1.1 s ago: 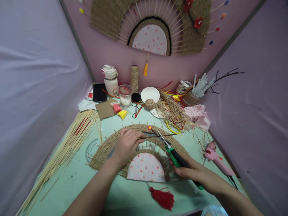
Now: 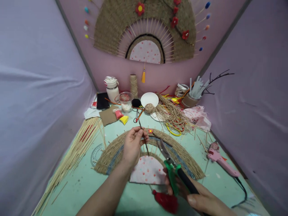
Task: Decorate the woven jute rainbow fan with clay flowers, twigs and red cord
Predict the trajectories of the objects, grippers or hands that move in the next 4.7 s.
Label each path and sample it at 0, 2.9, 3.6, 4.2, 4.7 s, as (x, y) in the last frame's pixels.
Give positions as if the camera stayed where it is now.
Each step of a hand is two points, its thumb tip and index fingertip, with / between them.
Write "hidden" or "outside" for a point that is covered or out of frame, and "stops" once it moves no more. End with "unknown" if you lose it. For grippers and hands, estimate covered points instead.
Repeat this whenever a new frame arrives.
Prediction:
green and black pruning shears: (171, 166) hidden (169, 160) (173, 161) (193, 164)
thin dark twig: (145, 140) (145, 138) (159, 135) (167, 141) (189, 148)
left hand: (144, 129)/(143, 130) (144, 138)/(139, 139) (151, 138)/(152, 138) (164, 147)/(169, 143) (186, 150)/(194, 150)

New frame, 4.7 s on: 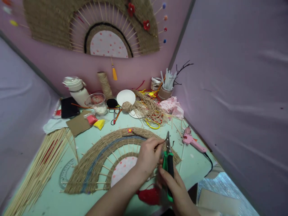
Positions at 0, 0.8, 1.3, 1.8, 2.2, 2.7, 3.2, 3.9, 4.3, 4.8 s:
green and black pruning shears: (168, 156) (156, 127) (155, 123) (154, 124) (156, 124) (163, 127) (163, 115) (163, 105) (161, 110) (159, 109)
thin dark twig: (164, 142) (123, 138) (124, 139) (125, 139) hidden hidden hidden hidden (121, 140) (122, 141)
left hand: (161, 145)/(168, 142) (121, 140)/(124, 142) (123, 140)/(124, 141) (123, 140)/(124, 141) (133, 149)/(133, 149) (141, 159)/(141, 158) (144, 162)/(143, 162) (142, 159)/(141, 162) (116, 142)/(118, 141) (117, 143)/(117, 143)
right hand: (161, 167)/(157, 161) (149, 141)/(148, 128) (150, 137)/(148, 127) (150, 139)/(148, 128) (151, 138)/(150, 127) (158, 141)/(156, 128) unknown

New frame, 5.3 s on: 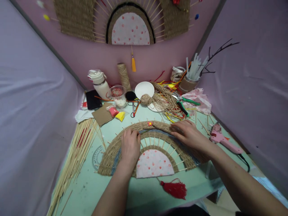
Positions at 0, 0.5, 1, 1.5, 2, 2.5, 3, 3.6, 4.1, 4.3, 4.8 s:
thin dark twig: (143, 133) (144, 132) (143, 133) (143, 133) (144, 133) (140, 131) (137, 131) (140, 130) (140, 130) stops
left hand: (138, 134)/(139, 135) (139, 133)/(139, 136) (137, 133)/(138, 135) (138, 135)/(139, 136) (138, 134)/(139, 137) (136, 129)/(137, 132) (132, 127)/(134, 129) (135, 127)/(136, 129) (136, 128)/(136, 130) stops
right hand: (172, 132)/(170, 129) (170, 133)/(169, 129) (170, 134)/(168, 130) (206, 133)/(205, 127) unknown

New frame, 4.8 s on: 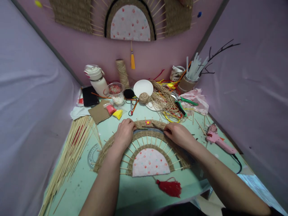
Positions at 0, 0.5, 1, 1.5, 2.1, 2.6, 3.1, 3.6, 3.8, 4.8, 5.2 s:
thin dark twig: (140, 129) (139, 129) (139, 130) (140, 130) (148, 130) stops
left hand: (135, 127)/(136, 129) (135, 126)/(136, 128) (135, 126)/(136, 129) (137, 126)/(137, 129) (143, 128)/(143, 129) (144, 128)/(145, 129) (145, 129)/(145, 130) (146, 129)/(146, 130) (146, 129)/(146, 130) (134, 122)/(135, 120) (144, 130)/(145, 129)
right hand: (166, 131)/(166, 133) (167, 131)/(167, 133) (167, 130)/(165, 131) (172, 132)/(171, 133) (169, 132)/(169, 133) (169, 132)/(169, 134) (169, 132)/(170, 134) (168, 133)/(169, 134) (169, 132)/(169, 134) (180, 132)/(178, 133) (174, 134)/(172, 135)

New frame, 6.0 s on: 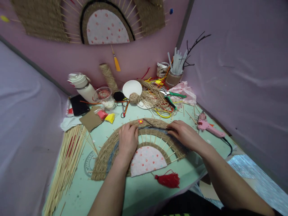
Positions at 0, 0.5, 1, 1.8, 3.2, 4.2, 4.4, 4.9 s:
forked brown twig: (154, 127) (155, 127) (155, 127) (153, 127) (147, 130) stops
thin dark twig: (142, 128) (142, 128) (142, 127) (142, 128) (135, 131) stops
left hand: (137, 128)/(138, 128) (134, 127)/(136, 123) (137, 129)/(138, 126) (136, 129)/(137, 131) (129, 132)/(129, 134) (129, 131)/(130, 134) (130, 131)/(130, 133) (132, 130)/(133, 133)
right hand: (169, 130)/(167, 130) (192, 128)/(191, 126) (175, 128)/(173, 127) (162, 128)/(161, 129) (157, 132)/(156, 133) (159, 130)/(158, 131) stops

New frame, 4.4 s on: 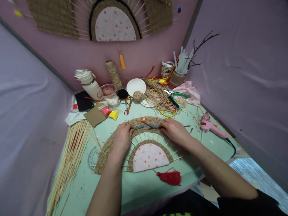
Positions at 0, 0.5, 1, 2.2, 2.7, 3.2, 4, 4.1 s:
forked brown twig: (151, 127) (151, 127) (151, 127) (155, 127) (155, 127) (153, 127) (148, 125) (146, 124)
right hand: (162, 129)/(161, 129) (161, 128)/(161, 129) (161, 129)/(161, 129) (179, 129)/(179, 130) (176, 130)/(175, 130) (163, 131)/(163, 131) (159, 128)/(158, 130) (156, 128)/(155, 130)

